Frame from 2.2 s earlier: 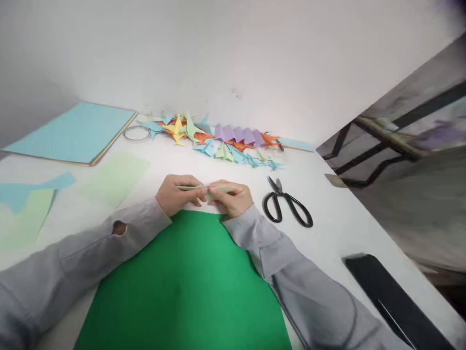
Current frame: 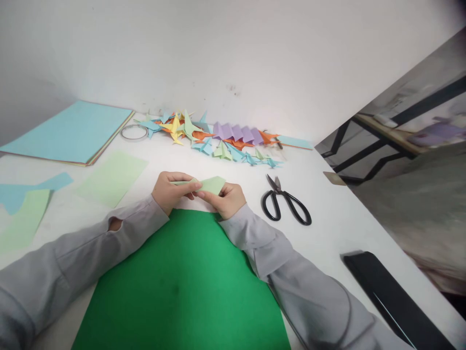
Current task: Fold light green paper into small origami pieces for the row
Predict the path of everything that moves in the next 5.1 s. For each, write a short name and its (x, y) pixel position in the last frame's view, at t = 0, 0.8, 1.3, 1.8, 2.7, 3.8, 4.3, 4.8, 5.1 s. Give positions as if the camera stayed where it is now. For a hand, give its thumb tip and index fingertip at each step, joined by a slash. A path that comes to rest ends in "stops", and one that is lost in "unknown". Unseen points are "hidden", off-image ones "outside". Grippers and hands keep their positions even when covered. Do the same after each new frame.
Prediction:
light green folded origami piece: (209, 186) (203, 181) (210, 186) (210, 183) (214, 183) (209, 177) (217, 186) (221, 190) (222, 187)
left hand: (204, 185)/(200, 185) (201, 181)/(191, 179) (204, 186)/(201, 188) (207, 192)/(199, 183) (205, 191)/(202, 187) (201, 181)/(194, 177) (206, 191)/(201, 187) (207, 192)/(197, 194) (209, 190)/(194, 194)
right hand: (196, 191)/(204, 198) (212, 178)/(216, 201) (198, 192)/(201, 196) (202, 192)/(202, 191) (204, 188)/(208, 195) (212, 183)/(226, 192) (204, 189)/(208, 186) (204, 191)/(208, 191) (206, 188)/(209, 188)

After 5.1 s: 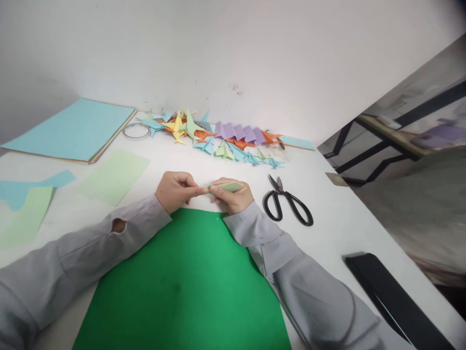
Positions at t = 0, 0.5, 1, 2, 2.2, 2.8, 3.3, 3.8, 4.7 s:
light green folded origami piece: (225, 187) (224, 186) (225, 183) (224, 185) (224, 184) (226, 184) (216, 186) (221, 181) (215, 177)
left hand: (212, 189)/(196, 193) (205, 177)/(199, 193) (197, 169)/(189, 183) (205, 188)/(201, 188) (206, 186)/(203, 184) (207, 187)/(199, 186) (206, 184)/(206, 176) (206, 183)/(209, 178) (202, 184)/(203, 182)
right hand: (209, 187)/(211, 187) (213, 183)/(214, 182) (215, 179)/(217, 180) (214, 184)/(217, 181) (215, 183)/(218, 180) (214, 183)/(218, 180) (225, 173)/(217, 169) (215, 183)/(226, 157) (209, 187)/(225, 164)

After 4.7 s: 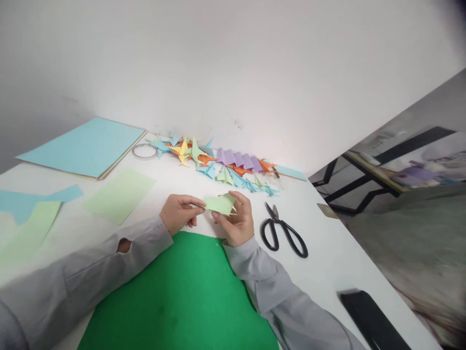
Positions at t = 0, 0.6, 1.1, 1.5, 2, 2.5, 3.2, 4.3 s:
light green folded origami piece: (219, 204) (223, 214) (229, 211) (225, 206) stops
left hand: (207, 210)/(207, 207) (211, 219)/(208, 218) (218, 213)/(211, 214) (215, 213)/(206, 207) (210, 207)/(206, 202) (214, 207)/(210, 202) (213, 207)/(208, 203) (207, 207)/(208, 202)
right hand: (213, 213)/(229, 193) (207, 217)/(207, 214) (214, 210)/(214, 214) (214, 206)/(215, 209) (210, 206)/(210, 205) (212, 206)/(213, 199) stops

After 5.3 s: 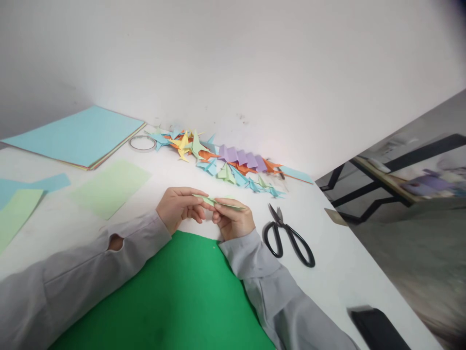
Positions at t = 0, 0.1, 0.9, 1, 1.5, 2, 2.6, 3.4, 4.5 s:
left hand: (205, 200)/(208, 197) (204, 200)/(209, 197) (204, 199)/(208, 194) (205, 198)/(207, 192) (207, 197)/(206, 192) (203, 194)/(205, 192) (202, 195)/(206, 193) (213, 208)/(213, 206) (214, 206)/(209, 206)
right hand: (214, 204)/(215, 199) (215, 205)/(216, 200) (216, 205)/(218, 200) (216, 205)/(218, 200) (216, 206)/(218, 200) (215, 205)/(219, 200) (216, 204)/(219, 199) (212, 208)/(215, 203) (209, 212)/(213, 204)

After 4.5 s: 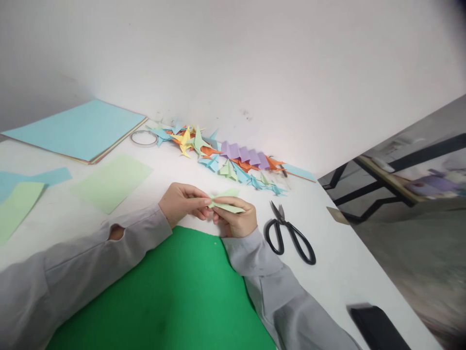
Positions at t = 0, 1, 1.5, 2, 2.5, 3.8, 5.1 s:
light green folded origami piece: (224, 205) (218, 207) (221, 206) (219, 219) stops
left hand: (215, 201)/(211, 201) (214, 207)/(199, 193) (216, 200)/(205, 193) (216, 207)/(207, 203) (212, 208)/(209, 207) (213, 210)/(209, 208) (216, 200)/(206, 209)
right hand: (211, 207)/(214, 199) (213, 204)/(214, 197) (209, 205)/(217, 194) (222, 196)/(212, 201) (210, 211)/(205, 214) (204, 217)/(208, 220) (205, 215)/(209, 221)

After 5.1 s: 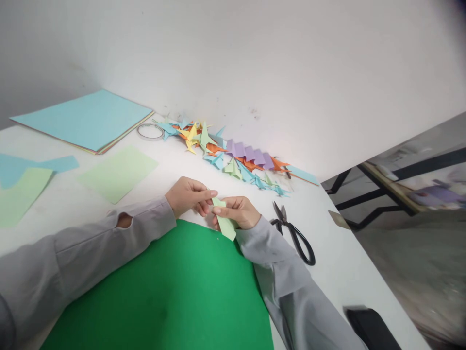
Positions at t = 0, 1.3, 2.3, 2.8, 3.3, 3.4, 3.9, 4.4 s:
left hand: (222, 194)/(212, 203) (216, 197)/(217, 194) (225, 202)/(211, 207) (226, 206)/(211, 209) (223, 199)/(210, 205) (224, 199)/(211, 205) (224, 198)/(212, 204) (222, 190)/(212, 201)

